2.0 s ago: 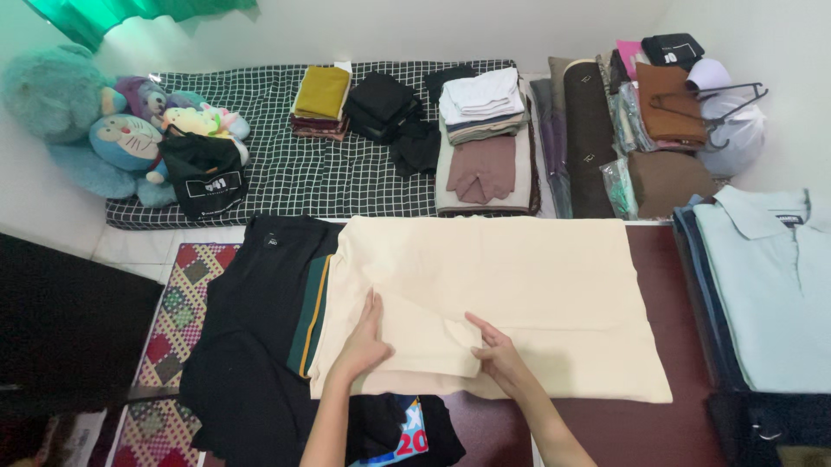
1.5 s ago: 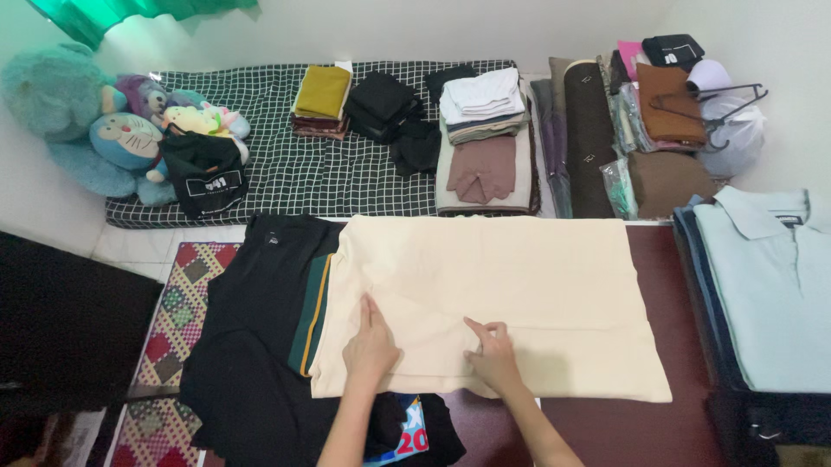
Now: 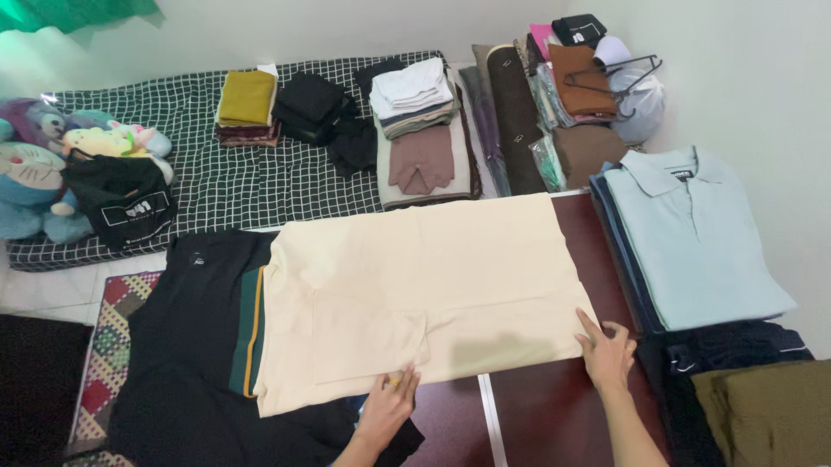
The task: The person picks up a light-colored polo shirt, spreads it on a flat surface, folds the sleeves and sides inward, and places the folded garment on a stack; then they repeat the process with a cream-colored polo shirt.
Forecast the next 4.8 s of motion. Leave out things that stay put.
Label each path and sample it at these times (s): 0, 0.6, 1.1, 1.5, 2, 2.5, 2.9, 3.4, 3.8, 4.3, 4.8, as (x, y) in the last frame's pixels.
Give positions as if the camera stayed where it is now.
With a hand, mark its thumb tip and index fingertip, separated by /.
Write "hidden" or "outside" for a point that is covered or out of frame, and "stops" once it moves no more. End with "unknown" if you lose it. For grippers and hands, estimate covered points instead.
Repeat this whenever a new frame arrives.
cream polo shirt with green collar: (418, 301) (416, 304) (414, 305) (425, 295) (427, 288) (430, 275) (431, 316) (427, 317) (424, 323) (426, 317) (425, 325)
left hand: (405, 397)/(413, 371) (457, 406)/(466, 370) (369, 294)/(362, 272) (292, 236)/(265, 229) (278, 238)/(285, 224) (280, 239)/(272, 206) (309, 318)/(285, 283) (303, 331)/(291, 287) (281, 348)/(285, 290) (318, 336)/(314, 310) (303, 388)/(316, 348)
right hand: (577, 339)/(580, 313) (537, 332)/(544, 299) (540, 302)/(546, 279) (535, 218)/(549, 204) (536, 210)/(532, 183) (572, 212)/(577, 184) (564, 297)/(572, 261) (570, 303)/(565, 292) (587, 314)/(567, 306) (399, 311)/(402, 286) (484, 348)/(451, 339)

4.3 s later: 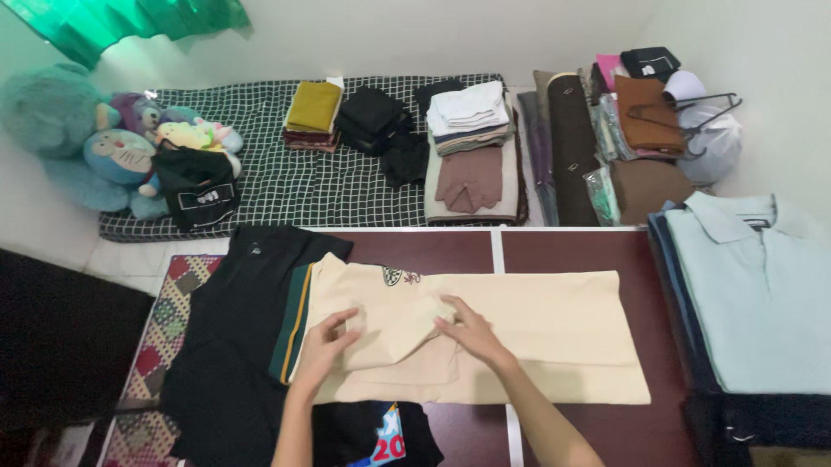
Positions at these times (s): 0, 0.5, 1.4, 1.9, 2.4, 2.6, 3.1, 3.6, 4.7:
left hand: (357, 337)/(357, 311) (337, 386)/(354, 349) (314, 266)/(314, 247) (454, 312)/(454, 275) (442, 337)/(441, 304) (447, 311)/(444, 281) (362, 280)/(348, 259) (345, 405)/(386, 374) (367, 396)/(375, 388)
right hand: (438, 324)/(444, 300) (521, 376)/(487, 361) (580, 330)/(582, 312) (538, 301)/(533, 286) (533, 274)/(537, 273) (484, 288)/(480, 273) (565, 304)/(575, 282) (469, 374)/(453, 354) (462, 389)/(446, 367)

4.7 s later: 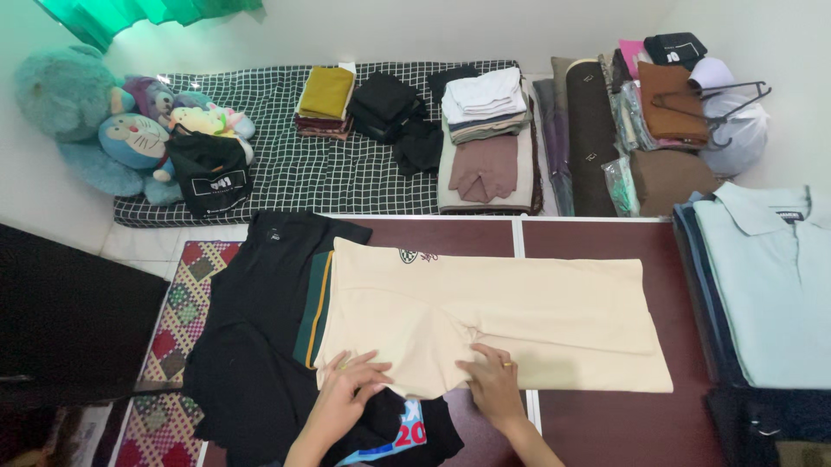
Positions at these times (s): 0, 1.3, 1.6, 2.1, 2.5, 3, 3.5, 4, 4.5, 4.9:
cream polo shirt with green collar: (486, 322) (484, 324) (483, 323) (471, 333) (472, 334) (580, 334) (566, 332) (560, 335) (537, 305) (536, 312)
left hand: (382, 387)/(389, 379) (385, 322)/(388, 294) (448, 341)/(449, 305) (498, 366)/(484, 321) (509, 375)/(490, 326) (595, 382)/(578, 339) (527, 264)/(547, 260) (481, 297)/(498, 267) (439, 322)/(445, 302) (471, 354)/(470, 341)
right hand: (475, 382)/(459, 359) (475, 339)/(470, 315) (486, 341)/(483, 317) (630, 344)/(666, 343) (650, 342)/(648, 310) (793, 340)/(776, 302) (630, 344)/(626, 295) (488, 383)/(472, 343) (545, 408)/(528, 396) (602, 379)/(609, 366)

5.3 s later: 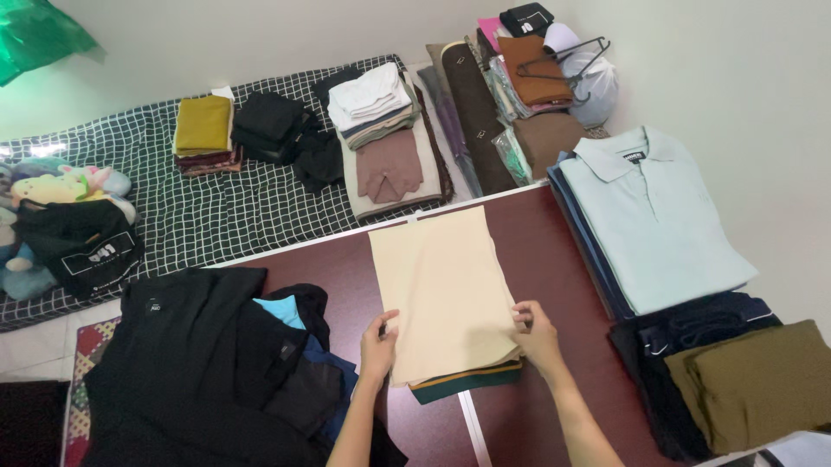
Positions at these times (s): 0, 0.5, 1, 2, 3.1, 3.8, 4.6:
left hand: (395, 330)/(396, 314) (408, 357)/(398, 320) (504, 343)/(512, 312) (488, 318)/(502, 303) (497, 333)/(510, 324) (470, 363)/(472, 335) (386, 386)/(403, 362)
right hand: (511, 332)/(519, 310) (513, 332)/(523, 311) (528, 323)/(534, 309) (482, 342)/(485, 337) (496, 358)/(491, 349) (510, 344)/(508, 329) (525, 357)/(510, 338)

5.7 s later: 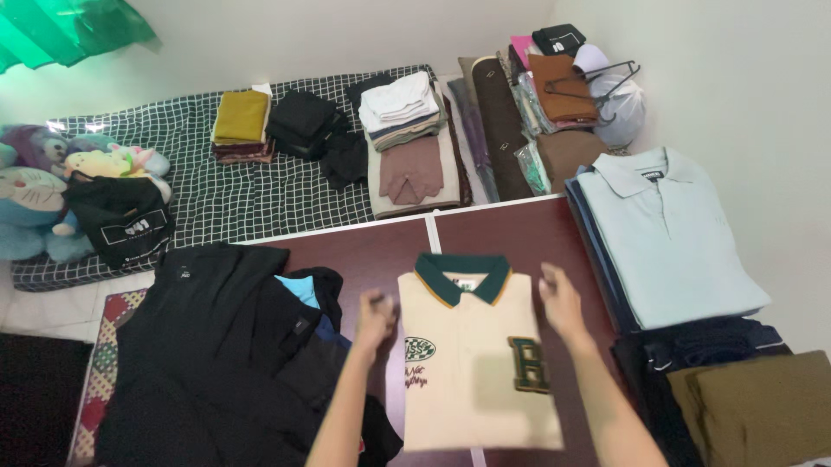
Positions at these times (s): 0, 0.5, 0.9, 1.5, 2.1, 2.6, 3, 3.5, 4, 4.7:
left hand: (390, 300)/(383, 291) (411, 383)/(408, 327) (401, 299)/(396, 287) (406, 286)/(409, 289) (419, 290)/(418, 288) (424, 313)/(420, 272) (420, 327)/(427, 323) (419, 307)/(412, 279) (430, 274)/(444, 255) (507, 290)/(518, 290)
right hand: (541, 278)/(544, 261) (516, 338)/(515, 309) (420, 422)/(423, 412) (414, 449)/(411, 431) (412, 448)/(411, 432) (417, 447)/(410, 435) (418, 447)/(414, 437) (419, 446)/(415, 436) (473, 407)/(471, 394) (535, 437)/(548, 440)

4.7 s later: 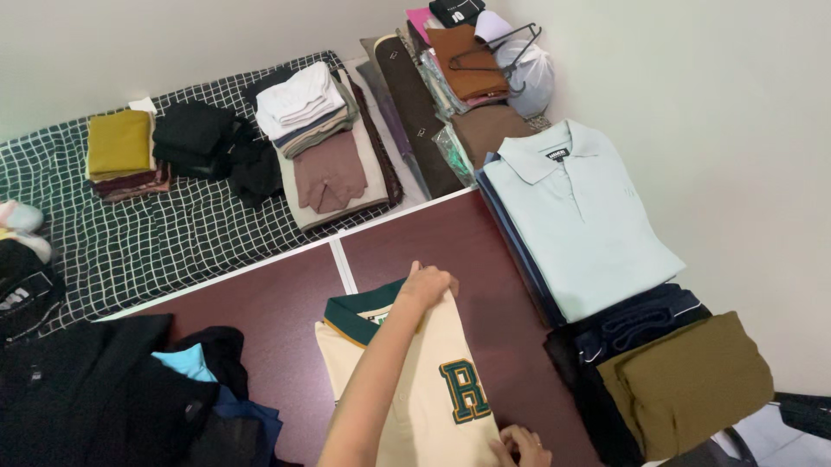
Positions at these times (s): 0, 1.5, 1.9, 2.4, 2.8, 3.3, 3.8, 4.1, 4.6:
left hand: (441, 295)/(453, 293) (449, 296)/(439, 274) (407, 345)/(365, 314) (402, 343)/(340, 320) (404, 347)/(342, 321) (413, 348)/(348, 317) (418, 350)/(366, 303) (412, 351)/(379, 304) (385, 324)/(383, 319)
right hand: (489, 439)/(503, 439) (483, 414)/(485, 386) (412, 337)/(411, 305) (351, 314)/(344, 289) (347, 307)/(355, 276) (357, 297)/(344, 286) (439, 313)/(442, 294) (434, 307)/(438, 272) (407, 351)/(402, 326)

